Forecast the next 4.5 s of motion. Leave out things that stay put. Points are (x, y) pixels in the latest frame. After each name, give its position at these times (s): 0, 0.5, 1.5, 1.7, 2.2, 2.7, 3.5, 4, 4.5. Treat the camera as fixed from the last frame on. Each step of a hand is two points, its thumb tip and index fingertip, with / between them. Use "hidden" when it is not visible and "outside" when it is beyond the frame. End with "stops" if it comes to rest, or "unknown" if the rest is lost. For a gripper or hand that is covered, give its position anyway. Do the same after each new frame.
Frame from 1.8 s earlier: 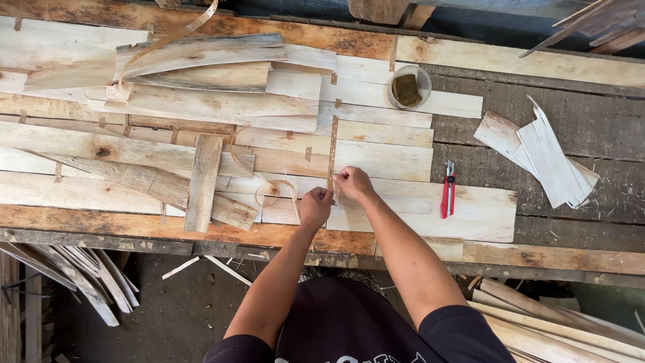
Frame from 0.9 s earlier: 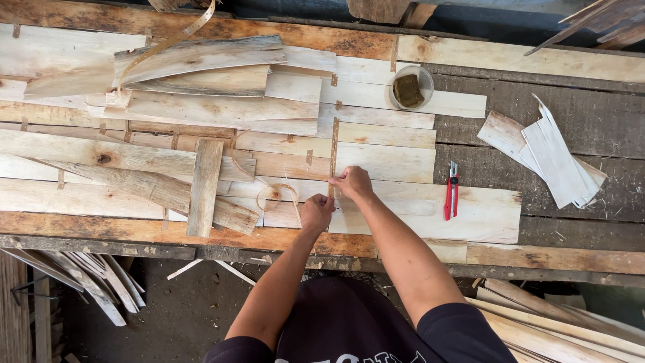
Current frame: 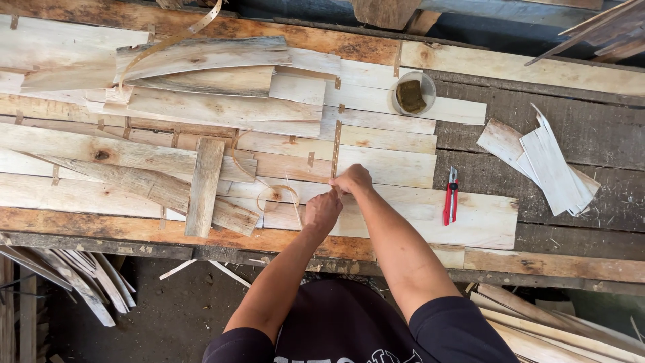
left hand: (338, 200)/(333, 202) (335, 198)/(333, 198) (309, 199)/(308, 198) (308, 200)/(307, 199) (308, 200)/(306, 201) (315, 206)/(312, 209) (325, 217)/(321, 219) (344, 219)/(339, 219) (367, 186)/(364, 188)
right hand: (329, 182)/(344, 185) (329, 181)/(340, 185) (339, 175)/(341, 181) (355, 194)/(358, 190) (354, 217)/(359, 199) (339, 237)/(351, 203) (349, 242)/(357, 218) (358, 216)/(359, 212) (390, 182)/(391, 184)

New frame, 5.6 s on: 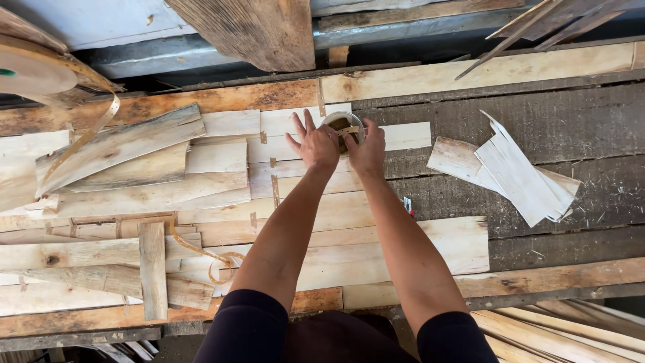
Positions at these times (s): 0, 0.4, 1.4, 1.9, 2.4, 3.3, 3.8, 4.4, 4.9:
short piece of brown paper tape: (348, 131) (343, 132) (343, 130) (340, 124) (332, 143) (316, 180) (302, 243) (288, 271) (281, 265)
left hand: (329, 135)/(332, 141) (331, 135)/(329, 137) (330, 136)/(323, 132) (331, 137)/(325, 138) (337, 135)/(324, 136) (309, 193)/(307, 193) (299, 253)/(297, 255) (286, 279)/(291, 282) (280, 270)/(285, 274)
right hand: (345, 137)/(365, 120) (341, 134)/(360, 124) (336, 136)/(360, 123) (337, 133)/(360, 125) (337, 129)/(359, 126) (327, 173)/(329, 167) (304, 239)/(309, 236) (285, 268)/(289, 266) (277, 257)/(281, 257)

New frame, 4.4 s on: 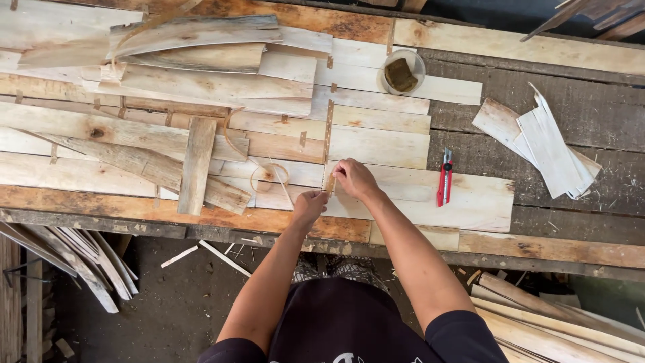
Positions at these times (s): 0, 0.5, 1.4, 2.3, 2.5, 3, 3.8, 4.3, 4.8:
left hand: (327, 193)/(328, 199) (321, 185)/(323, 191) (320, 185)/(320, 189) (319, 184)/(320, 190) (320, 184)/(321, 191) (321, 184)/(321, 192) (311, 196)/(314, 172) stops
right hand: (334, 174)/(336, 173) (325, 166)/(328, 167) (324, 166)/(329, 168) (321, 165)/(332, 160) (321, 167)/(332, 161) (323, 167)/(333, 159) (321, 165)/(331, 157) (323, 162)/(333, 158) (320, 168)/(332, 157)

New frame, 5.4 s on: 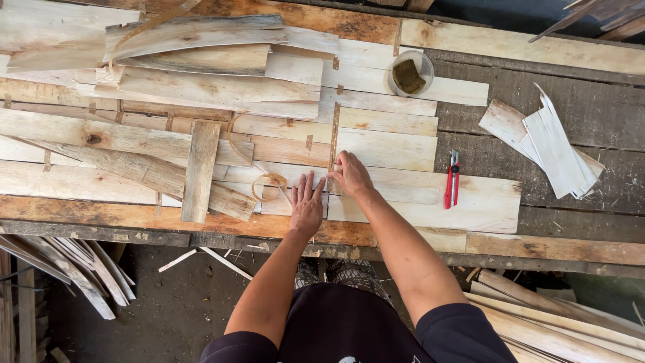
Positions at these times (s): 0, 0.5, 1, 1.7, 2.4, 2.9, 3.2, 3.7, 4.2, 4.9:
left hand: (318, 200)/(323, 176) (319, 199)/(323, 176) (319, 199)/(323, 176) (319, 201)/(320, 177) (317, 197)/(319, 188) (312, 213)/(312, 200) (307, 226)/(301, 203) (308, 226)/(302, 201) (308, 224)/(301, 199) (300, 221)/(277, 199)
right hand: (326, 175)/(340, 164) (328, 188)/(337, 164) (326, 179)/(341, 163) (323, 166)/(343, 159) (330, 173)/(335, 163) (335, 212)/(339, 203) (328, 225)/(331, 212) (328, 228)/(329, 212) (328, 227)/(329, 210) (328, 221)/(332, 202)

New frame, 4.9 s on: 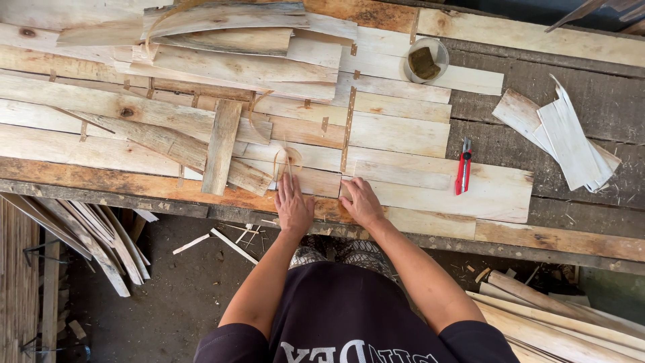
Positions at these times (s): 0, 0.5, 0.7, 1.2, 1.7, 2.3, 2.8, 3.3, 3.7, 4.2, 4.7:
short pinkish rectangular veneer piece: (310, 182) (310, 182) (310, 182) (310, 182) (300, 181) (300, 183) (299, 176) (304, 167) (310, 181) stops
left hand: (312, 199)/(291, 176) (294, 190)/(281, 175) (288, 186)/(279, 178) (265, 181)/(264, 176) (265, 181)/(264, 177) (284, 178)/(278, 178) (275, 187)/(272, 188) (305, 201)/(299, 204) (293, 202)/(289, 189) (287, 200)/(281, 181) (275, 194)/(276, 175)
right hand: (340, 198)/(344, 180) (345, 196)/(347, 181) (347, 194)/(349, 182) (335, 187)/(337, 178) (305, 196)/(307, 172) (297, 196)/(304, 174) (328, 177)/(339, 175) (327, 183)/(325, 180) (339, 177)/(336, 175) (339, 177)/(334, 175) (332, 177)/(332, 172)

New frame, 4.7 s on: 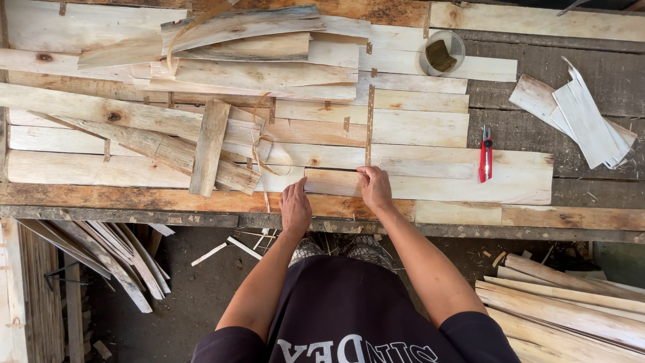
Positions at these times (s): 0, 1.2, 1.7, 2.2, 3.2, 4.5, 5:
left hand: (304, 196)/(303, 178) (305, 195)/(306, 182) (302, 199)/(306, 182) (304, 203)/(307, 183) (310, 202)/(310, 181) (338, 203)/(348, 179) (351, 193)/(366, 162)
right hand: (359, 175)/(359, 170) (362, 182)/(367, 182) (361, 184)/(366, 186) (359, 183)/(369, 182) stops

